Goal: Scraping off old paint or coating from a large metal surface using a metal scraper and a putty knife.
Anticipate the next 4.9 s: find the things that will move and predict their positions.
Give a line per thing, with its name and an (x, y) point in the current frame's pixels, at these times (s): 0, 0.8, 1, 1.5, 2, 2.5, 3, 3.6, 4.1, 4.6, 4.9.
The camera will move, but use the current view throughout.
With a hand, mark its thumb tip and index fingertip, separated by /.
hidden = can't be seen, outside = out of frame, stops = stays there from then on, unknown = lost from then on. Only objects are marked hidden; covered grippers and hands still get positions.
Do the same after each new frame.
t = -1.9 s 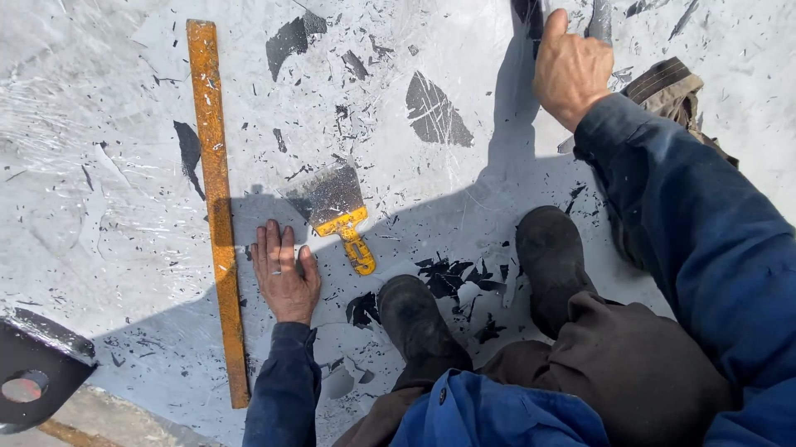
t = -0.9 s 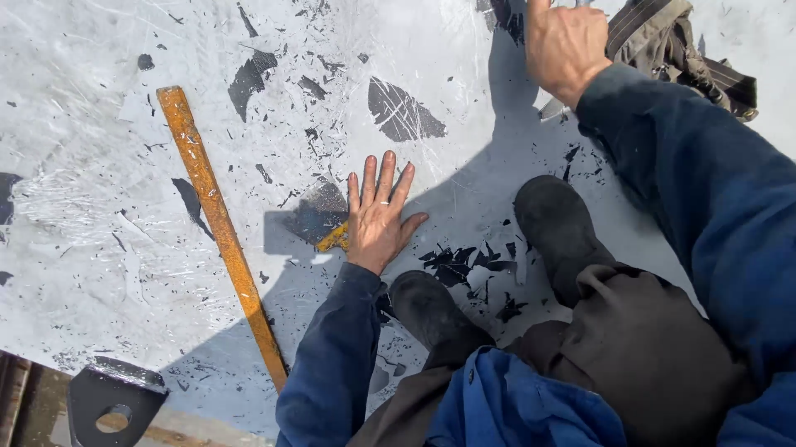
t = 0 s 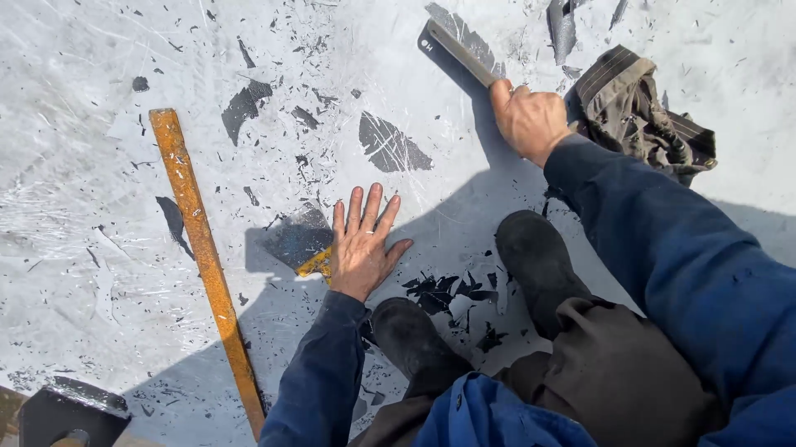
flat metal scraper bar: (475, 66) (522, 49) (486, 82) (484, 73) (469, 58) (496, 52) (487, 85) (498, 99) (510, 65) (535, 104) (504, 120)
left hand: (410, 243)/(395, 196) (404, 249)/(393, 203) (406, 251)/(391, 205) (402, 252)/(389, 206) (400, 251)/(384, 206) (395, 253)/(382, 209) (395, 257)/(380, 215) (391, 264)/(379, 222) (393, 257)/(377, 216) stops
right hand: (496, 111)/(496, 94) (523, 98)/(529, 86) (509, 115)/(512, 105) (507, 115)/(507, 99) (485, 111)/(485, 94) (490, 129)/(491, 113) (514, 122)/(513, 110) (529, 140)/(532, 133) (551, 101)/(560, 102) (521, 128)/(530, 139) (492, 151)/(495, 162)

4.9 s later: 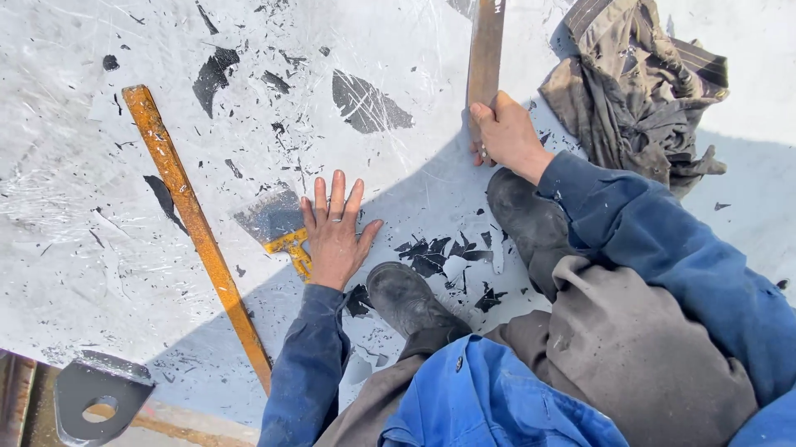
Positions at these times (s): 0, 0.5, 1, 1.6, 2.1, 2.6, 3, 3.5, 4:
flat metal scraper bar: (485, 72) (405, 137) (352, 8) outside outside outside outside outside outside
left hand: (382, 226)/(362, 186) (428, 171)/(422, 165) (351, 35)/(335, 69) outside/(322, 19) outside/(300, 10) outside (359, 11)/(325, 25) outside/(312, 2) outside/(314, 1)
right hand: (474, 107)/(479, 119) (435, 201)/(432, 183) (527, 159)/(513, 145) (540, 144)/(531, 128) (559, 144)/(551, 129) (563, 143)/(557, 131) (570, 138)/(564, 126) (574, 134)/(570, 121) (569, 143)/(562, 131)

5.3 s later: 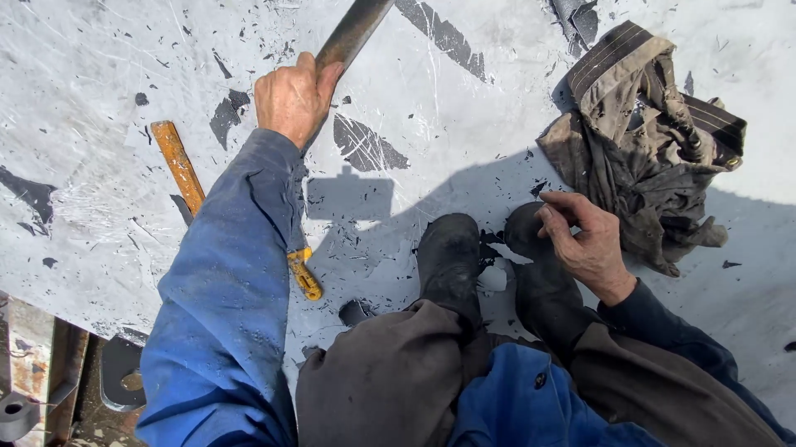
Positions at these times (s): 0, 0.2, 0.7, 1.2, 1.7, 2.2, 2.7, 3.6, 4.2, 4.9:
flat metal scraper bar: (343, 43) (307, 26) (321, 18) (337, 34) (332, 15) (362, 50) (357, 48) (332, 25) (360, 33) (386, 73)
left hand: (337, 67)/(312, 81) (308, 42)/(286, 65) (317, 44)/(291, 65) (333, 61)/(310, 80) (328, 44)/(304, 66) (351, 80)/(328, 95) (350, 76)/(326, 92) (330, 53)/(310, 73) (348, 59)/(320, 67) (372, 101)/(346, 105)

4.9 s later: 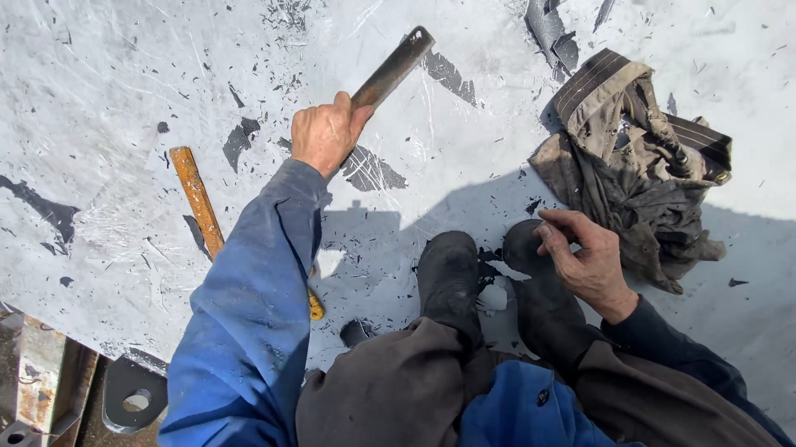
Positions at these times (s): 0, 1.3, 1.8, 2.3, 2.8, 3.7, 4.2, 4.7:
flat metal scraper bar: (381, 84) (360, 51) (413, 105) (395, 79) (358, 51) (330, 39) (446, 114) (519, 143)
left hand: (368, 110)/(344, 115) (349, 78)/(324, 83) (398, 120)/(370, 119) (383, 105)/(360, 111) (355, 74)/(333, 88) (328, 60)/(315, 78) (434, 139)/(411, 146) (498, 205)/(490, 169)
right hand: (544, 219)/(543, 203) (542, 215)/(540, 201) (541, 218)/(538, 203) (543, 211)/(541, 198) (542, 219)/(541, 204) (543, 219)/(540, 204) (538, 212)/(536, 198) (499, 185)/(504, 178)

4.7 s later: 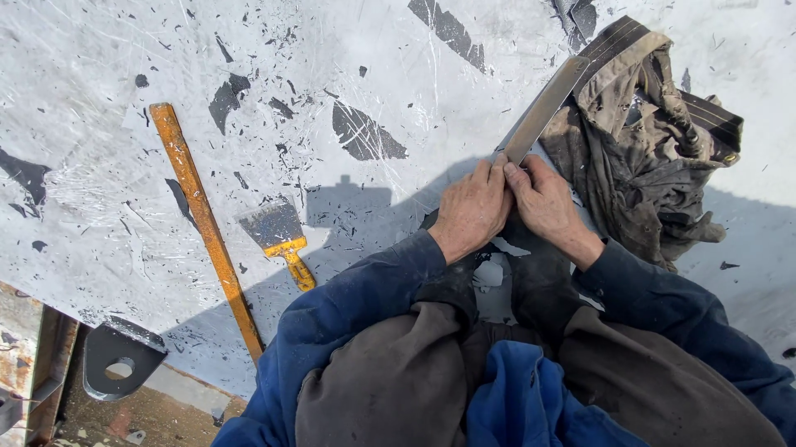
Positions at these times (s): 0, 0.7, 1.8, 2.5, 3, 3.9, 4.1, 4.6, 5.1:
flat metal scraper bar: (531, 125) (588, 85) (503, 117) (526, 83) (488, 133) (554, 90) (550, 98) (494, 143) (516, 89)
left hand: (505, 190)/(499, 152) (317, 141)/(289, 125) (330, 151)/(305, 136) (484, 199)/(478, 186) (483, 203)/(476, 198) stops
right hand: (509, 168)/(513, 163) (604, 121)/(615, 128) (504, 166)/(517, 176) (497, 124)/(512, 133) (506, 156)/(522, 163) (521, 153)/(534, 162) (516, 158)/(530, 166) (516, 158)/(531, 167) (500, 151)/(512, 160)

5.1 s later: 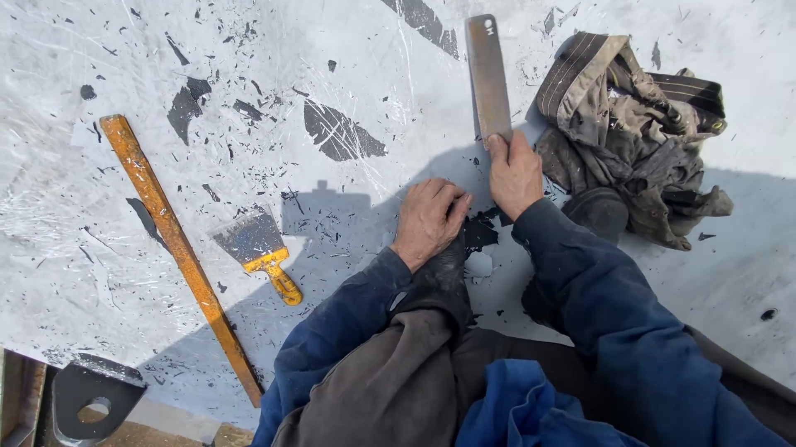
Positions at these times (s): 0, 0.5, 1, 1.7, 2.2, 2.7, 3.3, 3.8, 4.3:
flat metal scraper bar: (491, 93) (511, 97) (491, 103) (523, 81) stops
yellow-handled putty knife: (265, 257) (265, 257) (265, 257) (314, 229) (420, 131) (424, 104) (423, 101) (423, 97) (421, 105)
left hand: (467, 207)/(459, 203) (459, 221)/(448, 218) (446, 222)/(435, 216) (326, 246)/(311, 248) (411, 142)/(419, 147) (418, 112)/(430, 122) (409, 92)/(425, 103) (401, 62)/(406, 73) (397, 69)/(402, 77)
right hand: (480, 156)/(493, 164) (492, 142)/(501, 151) (478, 152)/(483, 159) (447, 173)/(453, 129) (421, 132)/(411, 98) (426, 103)/(412, 62) (431, 99)/(412, 63) (425, 82)/(408, 47) (420, 84)/(407, 51)

